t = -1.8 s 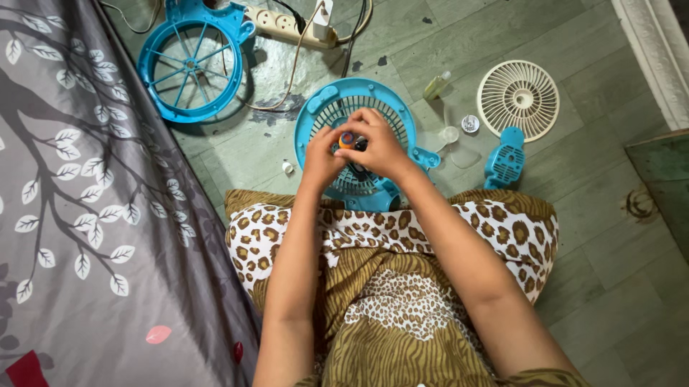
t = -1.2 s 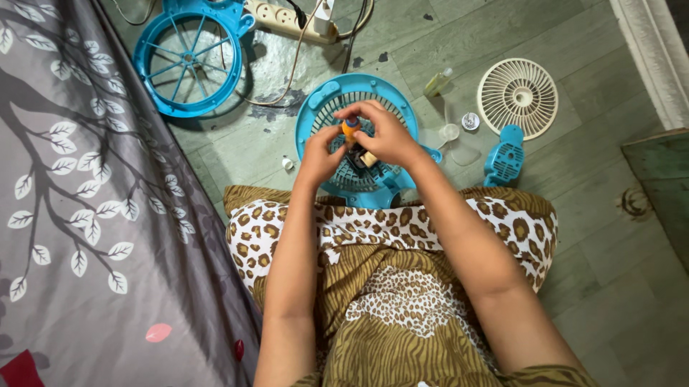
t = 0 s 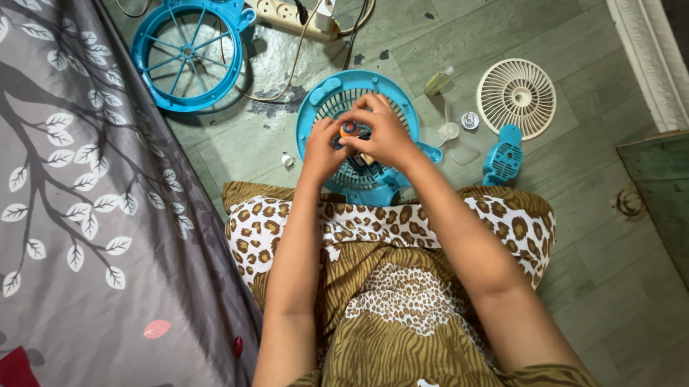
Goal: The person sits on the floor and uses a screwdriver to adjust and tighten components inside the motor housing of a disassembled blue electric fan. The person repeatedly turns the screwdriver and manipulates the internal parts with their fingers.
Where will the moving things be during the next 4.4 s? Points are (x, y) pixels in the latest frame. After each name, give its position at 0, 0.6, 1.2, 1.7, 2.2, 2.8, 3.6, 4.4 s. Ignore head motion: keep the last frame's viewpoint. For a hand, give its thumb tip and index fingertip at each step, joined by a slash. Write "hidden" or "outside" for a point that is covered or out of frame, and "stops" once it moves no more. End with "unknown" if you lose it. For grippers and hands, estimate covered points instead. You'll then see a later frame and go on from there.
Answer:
right hand: (347, 142)/(344, 122) (356, 132)/(344, 107) (348, 142)/(344, 112) (355, 136)/(344, 109) (347, 139)/(351, 117) (348, 135)/(347, 112) (345, 133)/(355, 102) (347, 133)/(349, 111)

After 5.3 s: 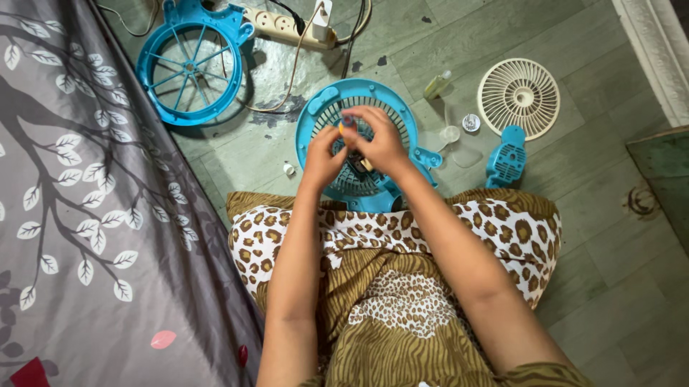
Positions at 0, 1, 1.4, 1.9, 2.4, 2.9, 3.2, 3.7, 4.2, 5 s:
orange-handled screwdriver with blue cap: (347, 127) (331, 131) (327, 133) (297, 127) (311, 131) (313, 132) (312, 134) (320, 134) (325, 137) (344, 140)
left hand: (348, 147)/(348, 135) (351, 142)/(333, 134) (344, 135)/(332, 138) (312, 125)/(306, 130) (325, 133)/(318, 133) (328, 136)/(320, 135) (326, 136)/(319, 134) (335, 139)/(330, 138) (339, 142)/(333, 139) (354, 149)/(347, 140)
right hand: (346, 132)/(346, 113) (349, 143)/(355, 133) (358, 159)/(358, 145) (351, 158)/(353, 153) (349, 159)/(353, 155) (350, 159)/(349, 155) (350, 158)/(350, 156) (355, 162)/(355, 154) (354, 163)/(354, 155) (352, 159)/(353, 147)

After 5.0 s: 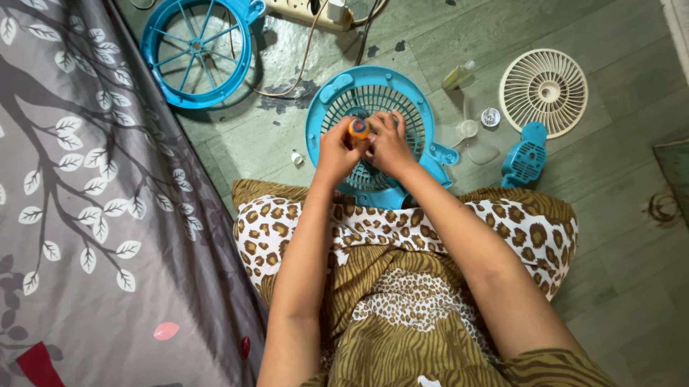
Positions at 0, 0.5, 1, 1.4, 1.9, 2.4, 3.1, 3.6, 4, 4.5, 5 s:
left hand: (369, 140)/(362, 130) (371, 144)/(361, 128) (374, 140)/(361, 121) (367, 140)/(366, 120) (365, 139)/(358, 122) (365, 140)/(364, 119) (359, 139)/(358, 116) (356, 141)/(358, 121) (358, 136)/(354, 124) (360, 145)/(359, 129) (360, 146)/(364, 122)
right hand: (364, 149)/(365, 135) (363, 150)/(359, 131) (367, 150)/(362, 126) (357, 135)/(363, 116) (360, 137)/(357, 109) (357, 143)/(355, 119) (363, 135)/(361, 114) (351, 142)/(367, 124) (352, 148)/(353, 124) (356, 141)/(354, 119) (363, 135)/(351, 104)

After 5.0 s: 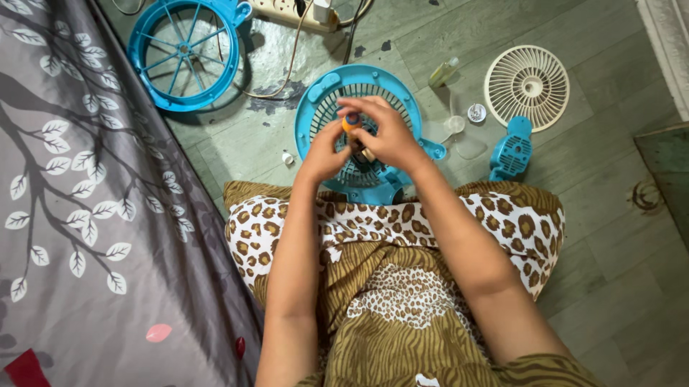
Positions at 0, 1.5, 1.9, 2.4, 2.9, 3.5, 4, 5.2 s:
orange-handled screwdriver with blue cap: (350, 124) (352, 117) (352, 115) (347, 120) (351, 116) (339, 126) (293, 118) (292, 117)
left hand: (351, 145)/(354, 121) (356, 134)/(355, 116) (354, 138)/(353, 119) (354, 137)/(350, 121) (356, 135)/(354, 114) (363, 134)/(343, 125) (311, 105)/(307, 120) (310, 107)/(305, 121)
right hand: (354, 133)/(340, 102) (352, 123)/(348, 96) (354, 117)/(344, 96) (345, 132)/(344, 107) (353, 120)/(346, 96) (370, 139)/(364, 112) (355, 153)/(358, 140) (356, 154)/(357, 138)

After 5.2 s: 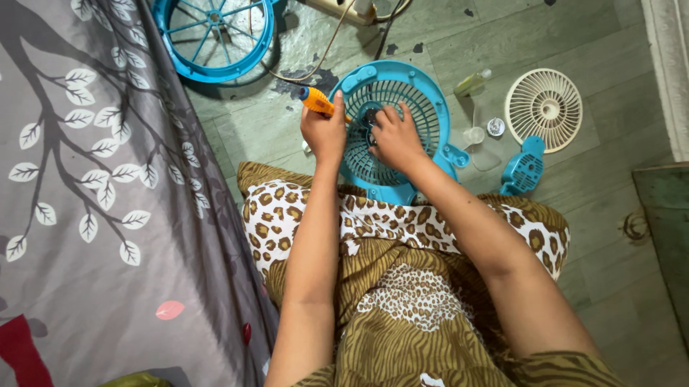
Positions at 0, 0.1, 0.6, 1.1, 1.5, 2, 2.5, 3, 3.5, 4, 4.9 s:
orange-handled screwdriver with blue cap: (319, 102) (319, 102) (338, 105) stops
left hand: (340, 94)/(330, 108) (341, 94)/(331, 108) (353, 104)/(337, 112) stops

